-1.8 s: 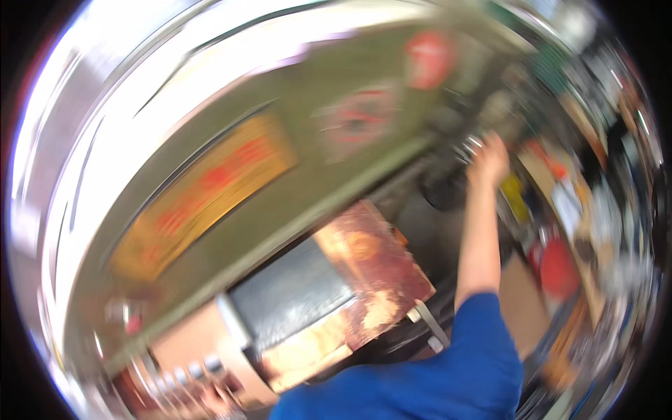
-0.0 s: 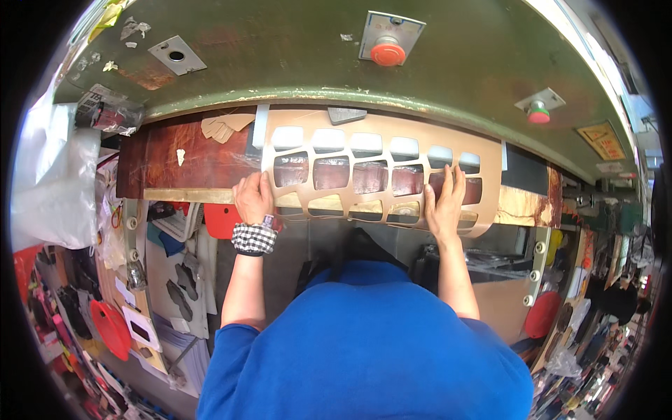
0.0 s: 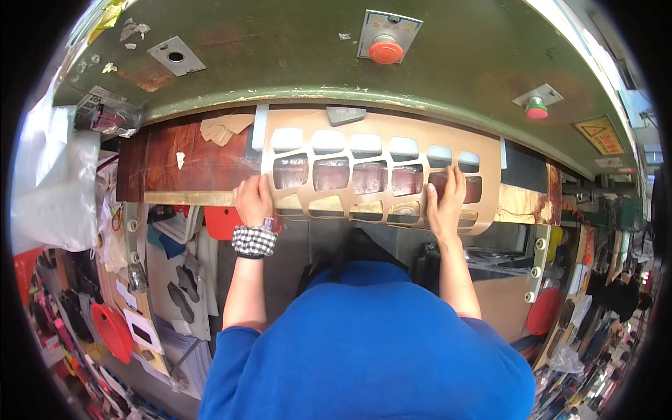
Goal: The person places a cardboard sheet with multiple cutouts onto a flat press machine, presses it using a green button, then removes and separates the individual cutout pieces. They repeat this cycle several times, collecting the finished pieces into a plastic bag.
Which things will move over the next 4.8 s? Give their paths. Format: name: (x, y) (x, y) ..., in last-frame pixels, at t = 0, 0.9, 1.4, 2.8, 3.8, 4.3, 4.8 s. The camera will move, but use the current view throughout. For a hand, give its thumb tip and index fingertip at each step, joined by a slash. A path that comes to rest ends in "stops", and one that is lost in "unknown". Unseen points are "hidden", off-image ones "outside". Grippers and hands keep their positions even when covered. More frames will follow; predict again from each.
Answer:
tan sheet with cutouts: (376, 168) (372, 223) (367, 175) (391, 180) (361, 163) (378, 143) (368, 175)
grey metal cutting die: (345, 114) (384, 184) (381, 139) (359, 160) (406, 129) stops
red-brown sliding press board: (336, 173) (328, 216) (342, 188) (369, 189) (350, 175) (369, 150) (360, 183)
left hand: (263, 176)/(263, 182) (270, 258)/(268, 258) (264, 201)/(262, 210) (254, 228)/(249, 228) (258, 168)/(252, 177) (248, 137)/(244, 152) (249, 192)/(246, 203)
right hand: (430, 188)/(450, 170) (371, 211)/(405, 173) (511, 84)/(554, 113) (349, 189)/(385, 153) (504, 78)/(550, 107) (493, 154)/(497, 160) (425, 159)/(463, 141)

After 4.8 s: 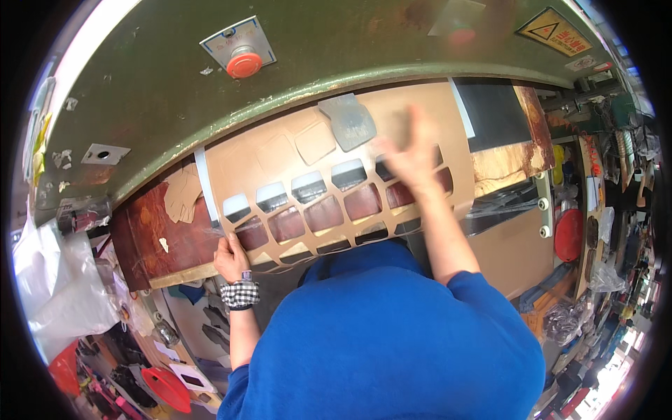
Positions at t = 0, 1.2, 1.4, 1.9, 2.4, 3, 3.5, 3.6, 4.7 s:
tan sheet with cutouts: (336, 173) (319, 164) (315, 154) (326, 119) (321, 150) (315, 130) (303, 118) (301, 111) (320, 134)
grey metal cutting die: (349, 121) (349, 121) (350, 115) (353, 100) (357, 84) (390, 68) (378, 33) (378, 33) (396, 79)
red-brown sliding press board: (331, 184) (322, 176) (325, 156) (396, 106) (324, 157) (317, 136) (313, 120) (311, 111) (320, 145)
left hand: (231, 234)/(234, 244) (223, 208)/(223, 216) (210, 188)/(209, 193) (225, 162)/(220, 157) (213, 221)/(216, 226) (215, 215)/(216, 220) (203, 159)/(203, 170) (198, 152)/(199, 164) (212, 199)/(221, 207)
right hand: (379, 141)/(412, 107) (421, 25)/(489, 33) (412, 42)/(474, 40) (415, 100)/(419, 100) (342, 114)/(370, 76) (387, 96)/(422, 65) outside outside (391, 104)/(413, 74)

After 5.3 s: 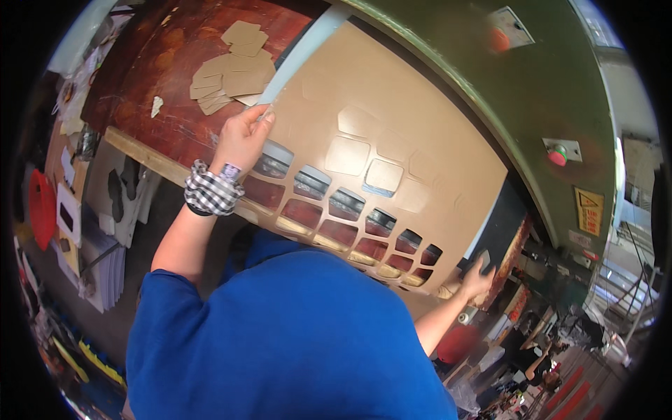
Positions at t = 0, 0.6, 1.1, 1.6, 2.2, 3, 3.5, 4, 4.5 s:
tan sheet with cutouts: (373, 157) (401, 164) (392, 163) (394, 173) (381, 168) (379, 178) (386, 173) (382, 175) (375, 171)
stack of tan cut pieces: hidden (323, 116) (304, 130) (285, 145) (204, 97) hidden hidden hidden hidden
stack of tan cut pieces: hidden hidden hidden hidden hidden (331, 123) (324, 166) (262, 183) (140, 152)
left hand: (271, 116)/(271, 109) (287, 120)/(299, 112) (284, 98)/(308, 95) (300, 157)/(300, 143) (209, 104)/(191, 77) (301, 133)/(302, 104) (318, 184)/(328, 161) (274, 193)/(280, 187) (145, 141)/(150, 154)
right hand: (482, 256)/(495, 265) (302, 120)/(305, 107) (316, 114)/(313, 104) (329, 112)/(332, 107) (349, 167)/(360, 160) (344, 137)/(340, 133) (357, 146)/(353, 150) (341, 139)/(345, 154) (334, 135)/(340, 147)

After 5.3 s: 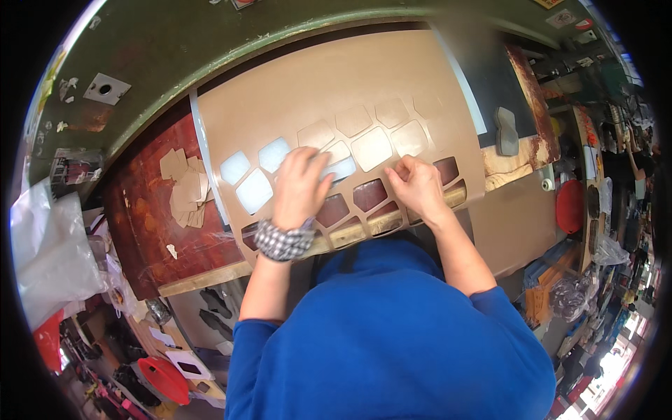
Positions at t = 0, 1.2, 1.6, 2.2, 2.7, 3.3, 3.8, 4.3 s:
tan sheet with cutouts: (341, 131) (380, 113) (363, 126) (373, 125) (362, 122) (358, 130) (357, 129) (348, 135)
bunch of tan cut pieces: (334, 153) (352, 110) (404, 139) (424, 121) (398, 97) (398, 146) (392, 121) (331, 118)
left hand: (329, 177)/(325, 156) (355, 127)/(350, 107) (401, 160)/(408, 129) (424, 133)/(415, 119) (402, 97)/(391, 94) (393, 167)/(401, 131) (391, 140)/(408, 115) (347, 137)/(345, 123)
right hand: (391, 171)/(402, 174) (430, 204)/(423, 196) (458, 157)/(459, 150) (471, 139)/(450, 137) (463, 104)/(427, 100) (481, 122)/(480, 130) (442, 156)/(446, 159) (397, 178)/(391, 174)

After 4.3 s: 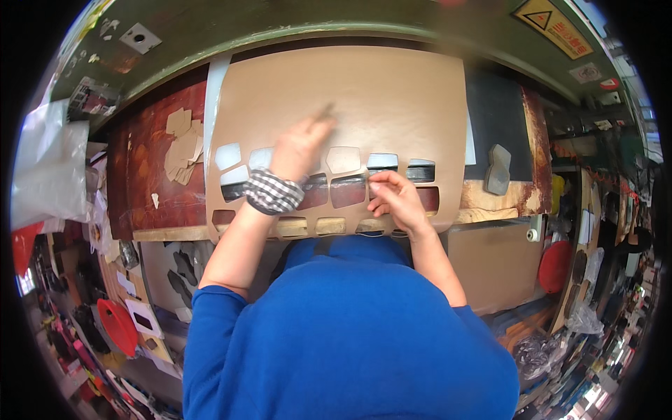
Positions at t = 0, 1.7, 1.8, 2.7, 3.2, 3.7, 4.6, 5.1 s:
tan sheet with cutouts: (341, 136) (347, 128) (343, 131) (338, 137) (334, 134) (325, 115) (322, 103) (320, 106)
grey metal cutting die: (498, 169) (496, 170) (496, 168) (309, 115) (237, 122) (234, 73) (234, 73) (244, 81)
red-brown sliding press board: (331, 147) (331, 147) (331, 147) (331, 147) (331, 147) (313, 149) (279, 109) (301, 145)
left hand: (334, 135)/(335, 121) (238, 146)/(228, 128) (239, 146)/(228, 127) (227, 145)/(219, 140) (225, 140)/(223, 130) (214, 126)/(210, 128) (236, 119)/(237, 125) (225, 166)/(222, 177)
right hand: (372, 185)/(369, 180) (479, 189)/(503, 181) (476, 186)/(501, 176) (313, 138)/(337, 103) (238, 148)/(245, 104) (439, 11)/(479, 21) (373, 60)/(391, 47) (237, 98)/(261, 65)

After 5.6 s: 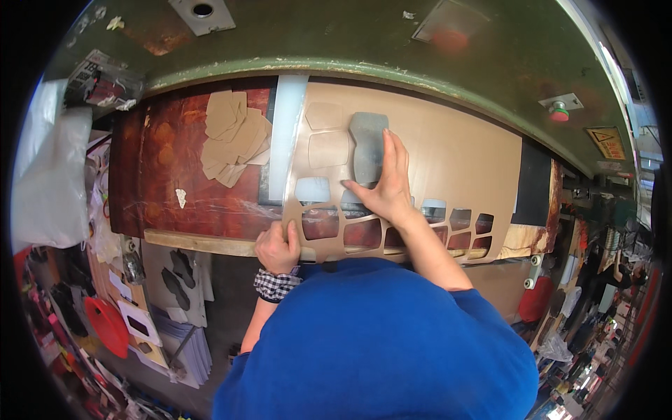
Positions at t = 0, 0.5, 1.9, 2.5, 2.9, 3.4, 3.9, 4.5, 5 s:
tan sheet with cutouts: (404, 173) (400, 145) (402, 188) (410, 208) (422, 208) (447, 213) (456, 221) (390, 219) (396, 196)
grey metal cutting die: (369, 147) (372, 102) (447, 161) (459, 173) stops
red-brown sliding press board: (341, 173) (344, 163) (354, 182) stops
small bunch of tan cut pieces: (328, 149) (328, 149) (328, 149) (378, 152) (371, 124) (366, 123) (358, 162) (281, 140) (240, 142)
left hand: (293, 220)/(285, 231) (291, 142)/(281, 154) (300, 162)/(303, 157) (303, 147)/(311, 144) (316, 144)/(320, 126) (301, 128)/(327, 115) (297, 158)/(330, 130) (268, 214)/(263, 194) (252, 209)/(228, 186)
right hand: (358, 177)/(395, 132) (538, 98)/(571, 127) (432, 179)/(458, 153) (387, 155)/(375, 154) (385, 133)/(381, 132) (375, 136)/(377, 127) (356, 181)/(365, 163) (281, 161)/(278, 135) (280, 163)/(282, 162)

